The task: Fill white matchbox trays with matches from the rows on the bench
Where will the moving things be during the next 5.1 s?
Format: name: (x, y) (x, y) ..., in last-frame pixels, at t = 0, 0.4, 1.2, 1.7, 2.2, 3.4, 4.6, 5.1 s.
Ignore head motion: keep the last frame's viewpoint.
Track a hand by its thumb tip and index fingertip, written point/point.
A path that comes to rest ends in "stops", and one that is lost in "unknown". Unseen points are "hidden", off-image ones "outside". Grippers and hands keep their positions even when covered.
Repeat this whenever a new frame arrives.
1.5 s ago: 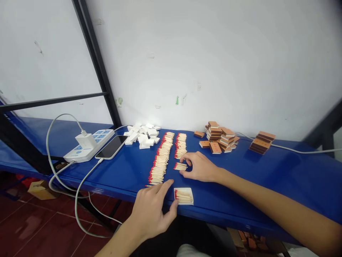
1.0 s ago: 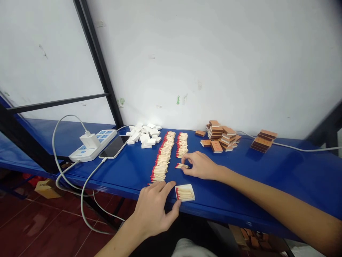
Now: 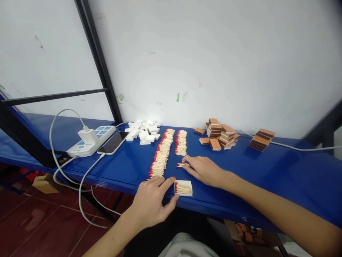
small bunch of red-tipped matches: (183, 165) (182, 166) (182, 166) (183, 165) (182, 168) (185, 168) (182, 183) (183, 184)
right hand: (184, 166)/(184, 166) (185, 166)/(184, 168) (183, 165)/(179, 167) (184, 168)/(178, 162) (183, 168)/(181, 171) (188, 169)/(184, 171) (181, 184)/(175, 183) (183, 186)/(176, 186)

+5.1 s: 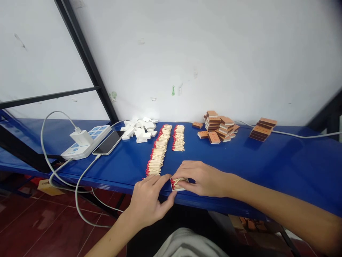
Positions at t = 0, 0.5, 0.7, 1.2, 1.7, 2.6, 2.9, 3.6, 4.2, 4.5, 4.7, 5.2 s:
left hand: (173, 190)/(172, 178) (173, 190)/(172, 179) (173, 191)/(172, 178) (172, 192)/(173, 180) (172, 192)/(175, 184) stops
right hand: (180, 183)/(173, 184) (180, 186)/(173, 185) (182, 181)/(173, 180) (180, 181)/(171, 178) (179, 179)/(171, 179) (185, 155)/(178, 145) (181, 151)/(178, 146) (182, 151)/(182, 152) (182, 154)/(178, 155) stops

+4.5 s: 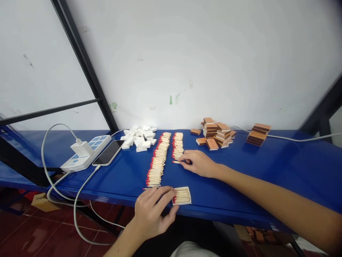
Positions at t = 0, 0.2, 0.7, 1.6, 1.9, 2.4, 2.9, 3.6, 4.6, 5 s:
small bunch of red-tipped matches: (177, 162) (178, 162) (177, 163) (178, 161) (178, 162) (178, 161) (178, 162) (179, 163) (181, 170) (181, 170)
right hand: (182, 163)/(180, 165) (182, 164)/(181, 165) (182, 164)/(180, 165) (182, 163)/(178, 160) (182, 162)/(178, 159) (182, 163)/(178, 160) (183, 162)/(179, 161) (181, 164)/(180, 164) (183, 169)/(183, 171) (183, 170)/(183, 171)

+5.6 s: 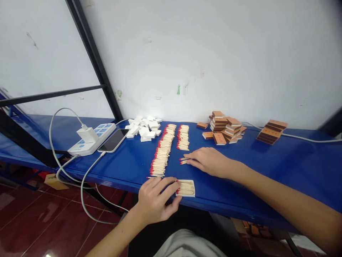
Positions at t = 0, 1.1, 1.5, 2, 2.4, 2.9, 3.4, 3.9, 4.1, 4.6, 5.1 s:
small bunch of red-tipped matches: (184, 161) (183, 163) (184, 180) (184, 180) (183, 180) (182, 181) hidden hidden hidden hidden hidden
orange-brown matchbox sleeve: (220, 138) (220, 138) (220, 138) (220, 138) (220, 138) (220, 138) (218, 136) (204, 150) (200, 175) (199, 179) (195, 176)
left hand: (178, 194)/(180, 186) (178, 193)/(179, 180) (178, 192)/(175, 176) (178, 193)/(180, 182) (179, 193)/(181, 183) (178, 193)/(180, 185) (178, 192)/(181, 184) (178, 192)/(181, 183) (177, 191)/(178, 179) stops
right hand: (187, 161)/(184, 159) (188, 165)/(190, 166) (192, 186)/(193, 189) (188, 188)/(191, 189) (186, 185)/(190, 187) (185, 185)/(191, 187) (211, 138)/(215, 133) (204, 155)/(206, 151) (207, 183)/(195, 170) (204, 193)/(189, 171) (199, 188)/(189, 171)

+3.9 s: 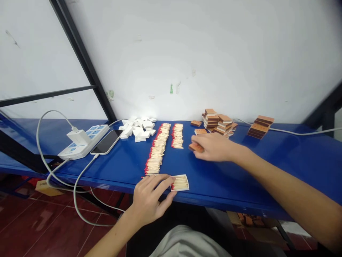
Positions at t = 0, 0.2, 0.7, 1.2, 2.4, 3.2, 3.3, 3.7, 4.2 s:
orange-brown matchbox sleeve: (197, 148) (193, 172) (192, 176) (188, 173) (179, 178) (260, 121) (260, 122) stops
left hand: (172, 190)/(175, 181) (171, 189)/(172, 177) (171, 189)/(171, 178) (171, 189)/(171, 179) (177, 205)/(170, 177) (167, 195)/(168, 177) (167, 194)/(168, 177) (167, 198)/(168, 178) (167, 194)/(169, 178)
right hand: (197, 152)/(199, 149) (200, 180)/(188, 167) (197, 189)/(183, 169) (193, 184)/(182, 169) (185, 183)/(175, 169) (257, 124)/(256, 118) (257, 125)/(256, 119) (254, 128)/(265, 110) (255, 128)/(268, 109)

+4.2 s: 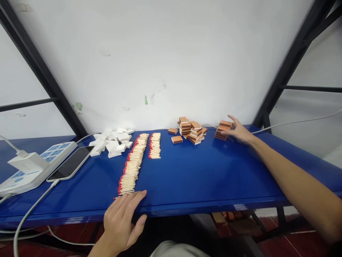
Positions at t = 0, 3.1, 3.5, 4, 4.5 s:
empty white matchbox tray: hidden (158, 169) (158, 169) (159, 179) (159, 174)
left hand: (142, 212)/(145, 194) outside (158, 199)/(159, 196) (161, 196)/(163, 180) (161, 196)/(166, 177)
right hand: (220, 132)/(227, 115) (170, 151)/(166, 145) (169, 156)/(165, 150) (163, 162)/(154, 157) (164, 164)/(153, 161)

